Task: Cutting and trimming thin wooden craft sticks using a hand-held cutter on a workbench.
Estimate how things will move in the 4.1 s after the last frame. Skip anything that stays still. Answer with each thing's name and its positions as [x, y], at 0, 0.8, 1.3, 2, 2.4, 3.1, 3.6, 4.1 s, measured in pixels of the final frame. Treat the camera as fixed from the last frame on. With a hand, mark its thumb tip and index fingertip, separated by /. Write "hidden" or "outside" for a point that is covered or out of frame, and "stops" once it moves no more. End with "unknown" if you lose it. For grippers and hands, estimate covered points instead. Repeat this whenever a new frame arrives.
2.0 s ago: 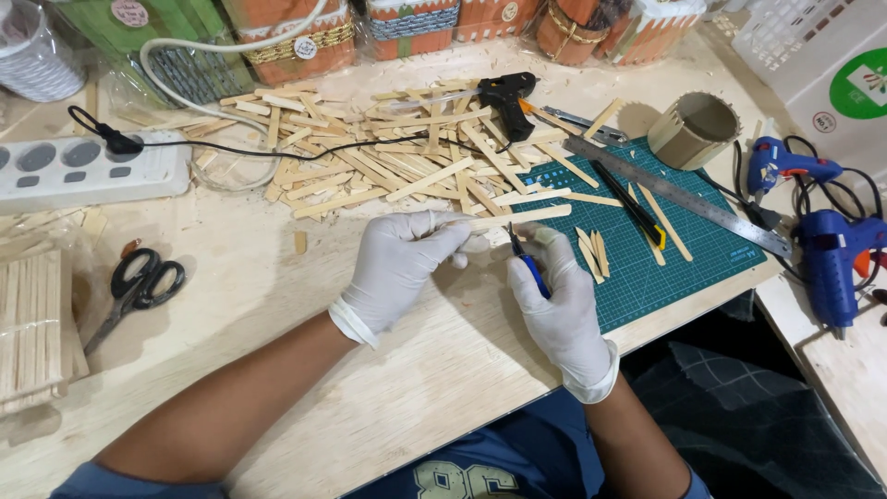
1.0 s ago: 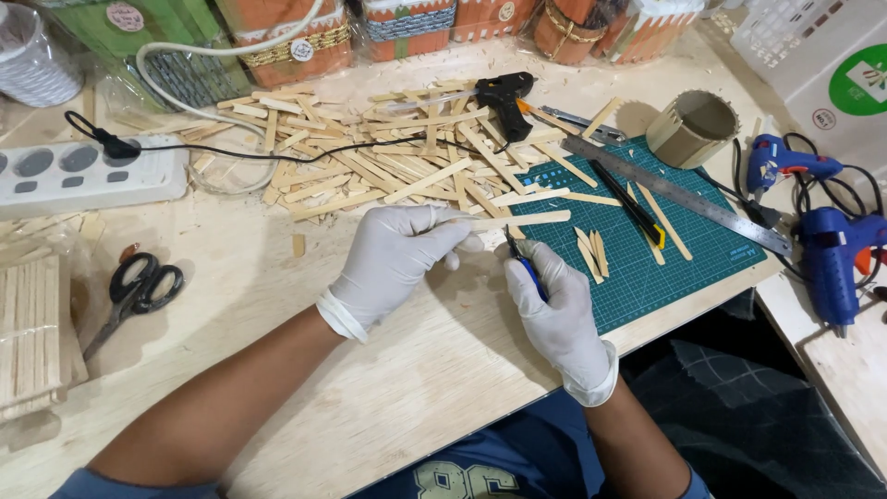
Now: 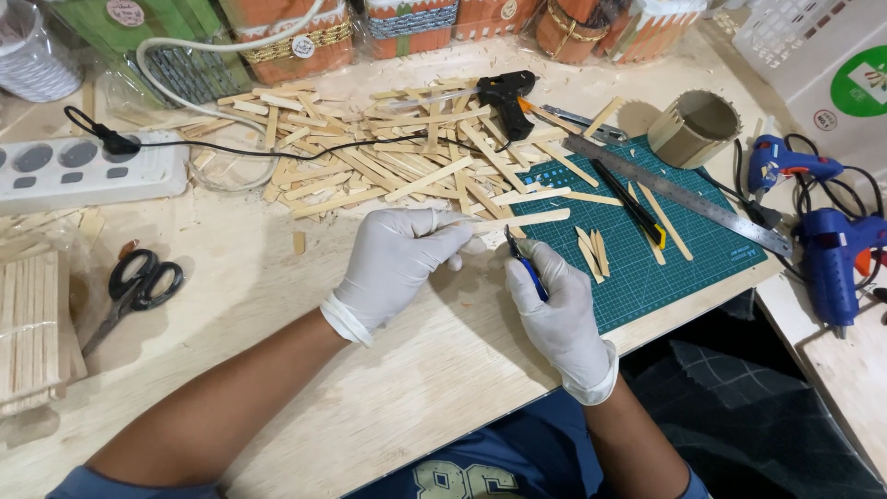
blue-handled cutting pliers: [525, 268] [530, 268] [525, 270] [560, 254] [561, 245] [520, 255] [513, 264] [513, 264]
thin wooden craft stick: [510, 220] [518, 225] [517, 219] [484, 244] [490, 228] [494, 213] stops
left hand: [474, 220]/[479, 224] [479, 226]/[483, 223] [469, 227]/[474, 221] [482, 231]/[478, 204] [524, 259]/[525, 242] [469, 224]/[475, 237] [460, 220]/[463, 244] [458, 222]/[462, 244]
right hand: [512, 262]/[506, 257] [515, 261]/[513, 273] [495, 273]/[505, 260] [507, 276]/[528, 256] [504, 269]/[524, 249] [496, 258]/[511, 256] [487, 271]/[504, 271] [498, 268]/[514, 270]

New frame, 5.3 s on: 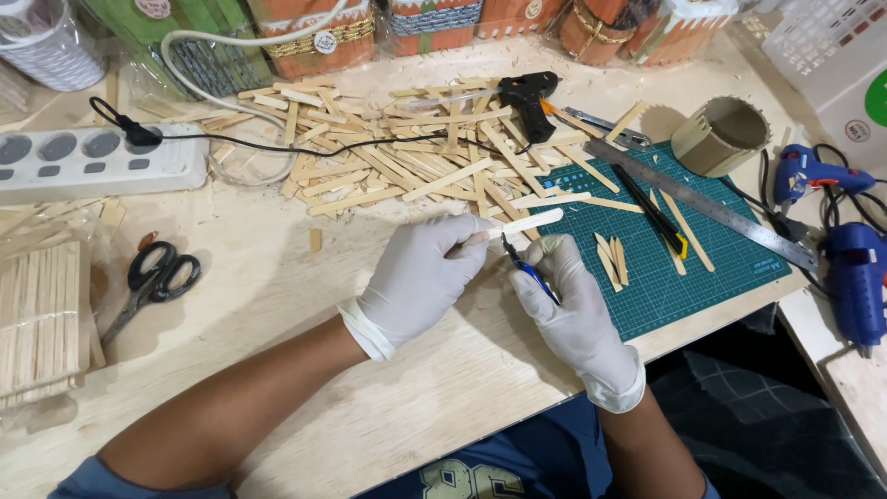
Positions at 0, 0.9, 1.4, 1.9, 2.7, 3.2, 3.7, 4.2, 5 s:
blue-handled cutting pliers: [528, 270] [530, 273] [528, 275] [536, 283] [633, 239] [643, 312] [680, 263] [608, 261] [638, 277]
thin wooden craft stick: [513, 227] [518, 231] [516, 235] [526, 235] [538, 263] [538, 272] [487, 295] [501, 295] [499, 276]
short wooden stick piece: hidden hidden hidden hidden hidden hidden [598, 242] [546, 266] hidden
left hand: [480, 232]/[476, 258] [479, 243]/[489, 261] [482, 245]/[484, 275] [490, 255]/[490, 283] [501, 279]/[496, 299] [504, 273]/[501, 299] [490, 293]/[495, 299] [501, 295]/[502, 290] [496, 279]/[494, 276]
right hand: [504, 276]/[516, 266] [507, 273]/[499, 276] [506, 273]/[511, 293] [509, 278]/[515, 290] [563, 241]/[594, 227] [565, 266]/[625, 291] [626, 233]/[660, 240] [564, 257]/[581, 245] [628, 267]/[637, 247]

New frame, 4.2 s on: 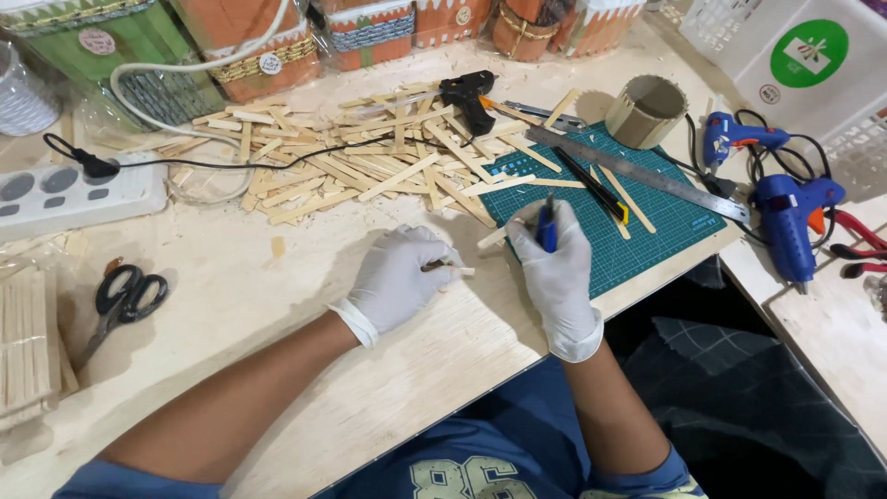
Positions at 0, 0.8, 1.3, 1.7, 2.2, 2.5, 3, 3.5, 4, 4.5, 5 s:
blue-handled cutting pliers: [547, 226] [567, 230] [521, 244] [550, 224] [482, 156] [468, 122] [443, 154] [438, 162] [439, 157] [432, 163] [434, 168]
thin wooden craft stick: [457, 272] [450, 252] [468, 262] [447, 245] [394, 186] [388, 167] [405, 141] [391, 141] stops
short wooden stick piece: [493, 238] hidden hidden [515, 272] hidden hidden hidden hidden hidden hidden hidden
left hand: [457, 271]/[458, 267] [448, 255]/[445, 252] [458, 258]/[461, 256] [466, 240]/[433, 190] [402, 197]/[412, 209] [390, 177]/[402, 203] [402, 148]/[410, 178] [387, 150]/[405, 169] stops
right hand: [508, 228]/[521, 214] [555, 221]/[564, 206] [467, 263]/[483, 241] [495, 225]/[517, 215] [457, 176]/[470, 160] [453, 107]/[431, 126] [439, 158]/[450, 164] [436, 168]/[445, 166] [443, 165]/[446, 178] [428, 172]/[439, 181] [434, 177]/[443, 186]

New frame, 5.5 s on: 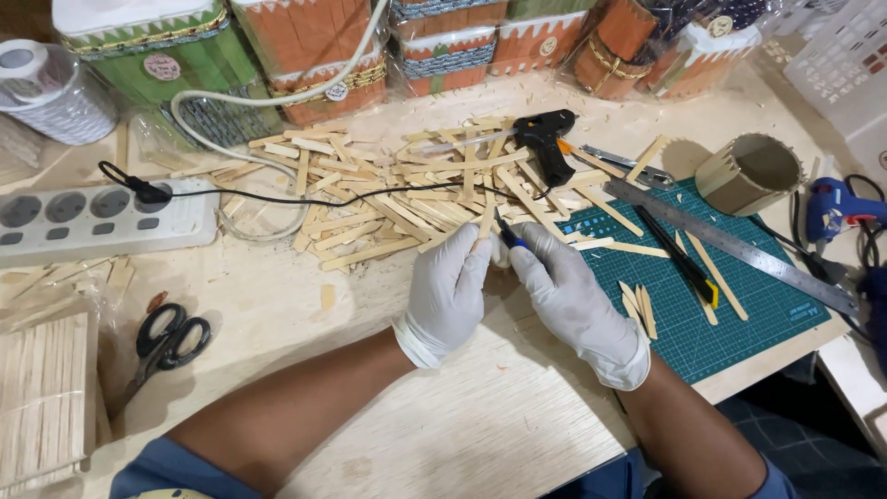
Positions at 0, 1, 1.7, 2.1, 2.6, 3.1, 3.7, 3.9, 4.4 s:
blue-handled cutting pliers: [511, 238] [523, 255] [506, 243] [507, 245] [509, 246] [521, 256] [511, 246] [513, 246] [523, 254]
left hand: [486, 236]/[491, 264] [486, 250]/[487, 281] [474, 236]/[481, 268] [477, 242]/[489, 262] [481, 244]/[486, 270] [482, 251]/[494, 268] [478, 248]/[491, 250] [483, 246]/[490, 265] [487, 256]/[489, 280]

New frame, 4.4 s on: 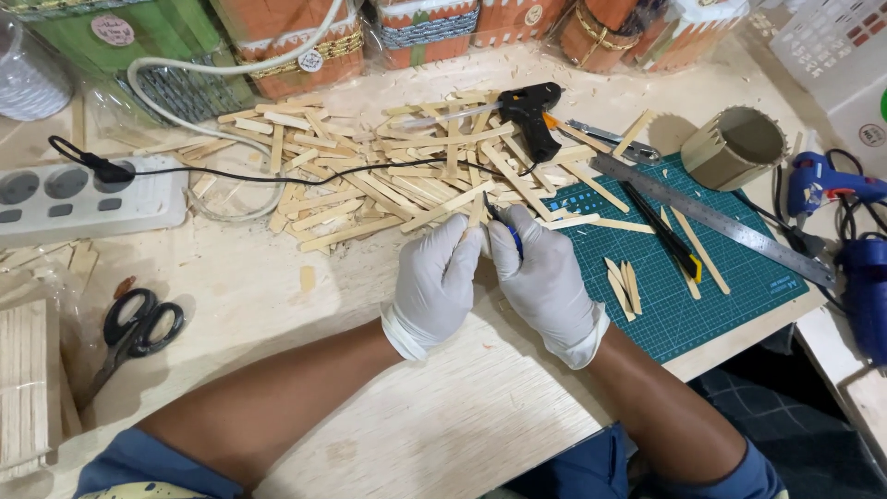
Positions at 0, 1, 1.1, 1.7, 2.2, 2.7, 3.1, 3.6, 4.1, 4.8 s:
blue-handled cutting pliers: [509, 231] [539, 193] [531, 196] [496, 219] [499, 222] [500, 227] [504, 230] [502, 235] [497, 223] [504, 215]
thin wooden craft stick: [475, 213] [500, 202] [491, 196] [460, 187] [463, 192] [465, 195] [468, 201] [467, 206] [465, 199] [459, 193]
left hand: [472, 233]/[474, 258] [502, 216]/[512, 232] [492, 207]/[504, 223] [454, 195]/[462, 211] [463, 209]/[471, 222] [463, 211]/[471, 221] [465, 216]/[471, 228] [465, 219]/[468, 237] [467, 210]/[471, 223] [461, 204]/[472, 222]
right hand: [496, 227]/[498, 233] [503, 202]/[504, 198] [515, 193]/[520, 177] [479, 226]/[492, 227] [484, 228]/[497, 223] [475, 225]/[481, 220] [478, 215]/[489, 232] [483, 227]/[487, 234] [474, 218]/[474, 212] [490, 221]/[504, 222]

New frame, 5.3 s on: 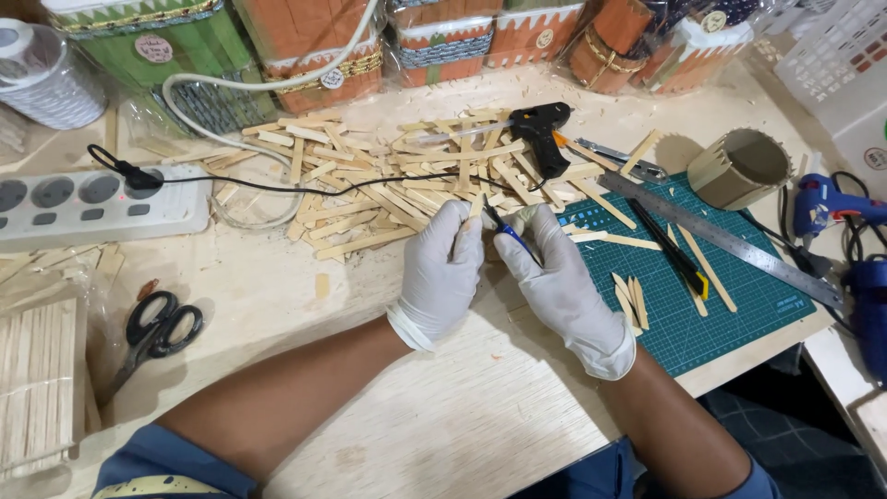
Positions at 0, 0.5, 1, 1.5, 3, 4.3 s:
blue-handled cutting pliers: [509, 233] [511, 236] [503, 230] [512, 237] [681, 312] [554, 220]
thin wooden craft stick: [475, 208] [478, 211] [480, 213] [481, 214] [635, 315] hidden
left hand: [473, 215]/[479, 234] [478, 221]/[488, 236] [476, 224]/[485, 239] [479, 226]/[485, 248] [533, 319]/[534, 286] [486, 251]/[478, 242]
right hand: [498, 237]/[512, 242] [493, 236]/[498, 207] [496, 230]/[499, 241] [500, 231]/[503, 240] [662, 306]/[682, 282] [514, 233]/[532, 222]

